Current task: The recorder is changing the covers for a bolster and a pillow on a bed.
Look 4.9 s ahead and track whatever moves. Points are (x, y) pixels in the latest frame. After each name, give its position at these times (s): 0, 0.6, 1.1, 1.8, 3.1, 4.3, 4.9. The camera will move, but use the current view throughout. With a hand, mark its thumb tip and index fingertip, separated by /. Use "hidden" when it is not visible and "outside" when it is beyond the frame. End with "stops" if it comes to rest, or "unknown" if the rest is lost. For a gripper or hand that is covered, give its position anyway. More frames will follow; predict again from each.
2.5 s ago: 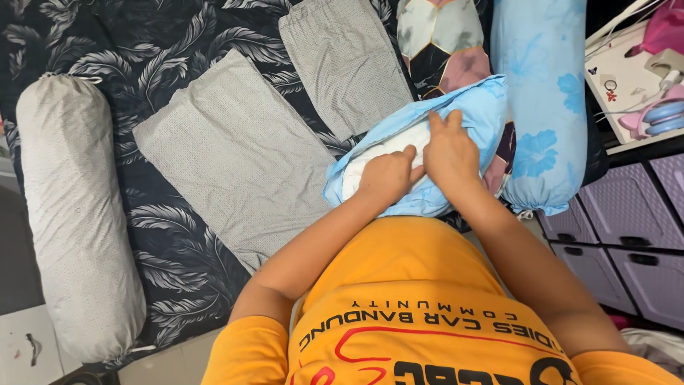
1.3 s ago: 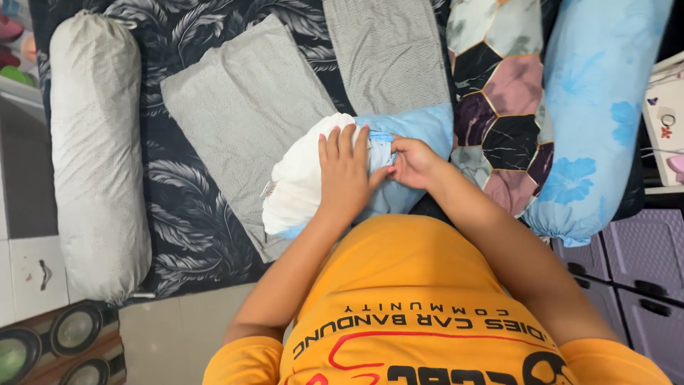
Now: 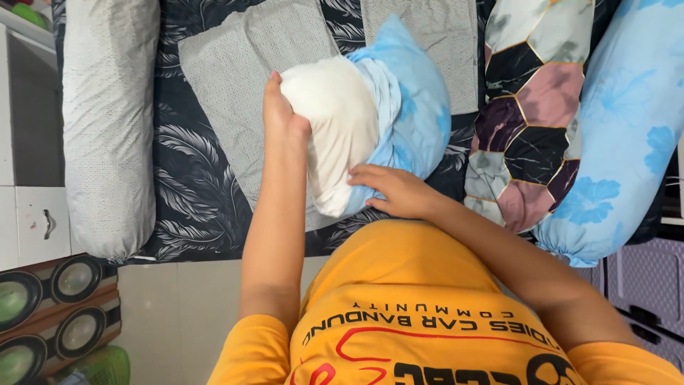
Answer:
white pillow: (333, 126) (325, 124) (315, 115) (309, 103) (311, 183) (362, 199) (349, 208)
light blue floral pillowcase: (404, 112) (406, 105) (407, 107) (412, 103) (414, 130) (440, 85) (425, 95)
left hand: (277, 73)/(301, 70) (297, 114)/(263, 102) (377, 180)/(359, 154) (364, 110)/(353, 123) (381, 170)/(376, 149) (395, 201)/(391, 182) (400, 201)/(395, 184)
right hand: (368, 204)/(351, 183) (388, 175)/(389, 165) (398, 166)/(397, 159) (413, 168)/(413, 157) (403, 171)/(398, 158) (496, 95)/(497, 88) (413, 142)/(418, 100)

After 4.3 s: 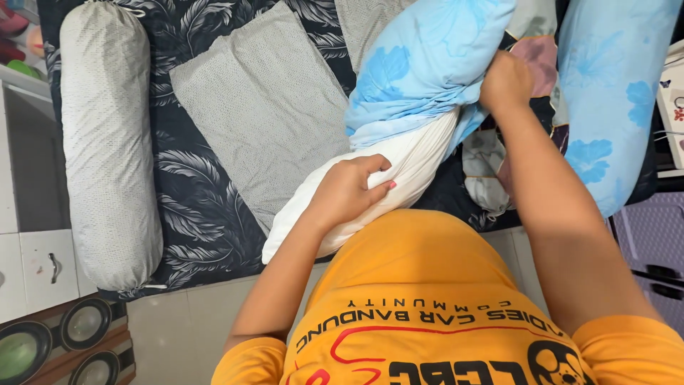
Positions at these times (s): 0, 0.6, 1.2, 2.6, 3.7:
white pillow: (358, 187) (346, 197) (373, 161) (361, 151) (305, 178)
light blue floral pillowcase: (427, 64) (412, 74) (454, 58) (460, 99) (412, 129)
left hand: (392, 186)/(386, 167) (397, 186)/(390, 169) (393, 207)/(394, 191) (388, 168)/(382, 154) (391, 163)/(374, 110)
right hand: (485, 69)/(486, 62) (404, 124)/(406, 81) (494, 51)/(507, 24) (424, 110)/(436, 92) (412, 127)/(409, 95)

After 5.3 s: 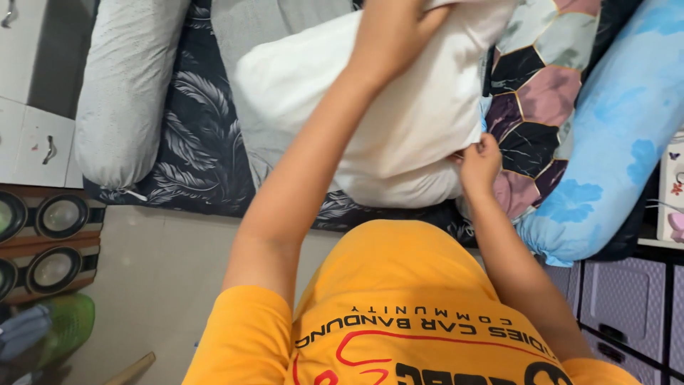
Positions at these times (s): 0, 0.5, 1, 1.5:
white pillow: (379, 107) (478, 107) stops
left hand: (447, 10)/outside (398, 143)/(399, 129) (366, 190)/(363, 183) (333, 211)/(332, 208)
right hand: (465, 138)/(466, 136) (455, 152)/(457, 139) (419, 164)/(413, 159) (383, 196)/(377, 193)

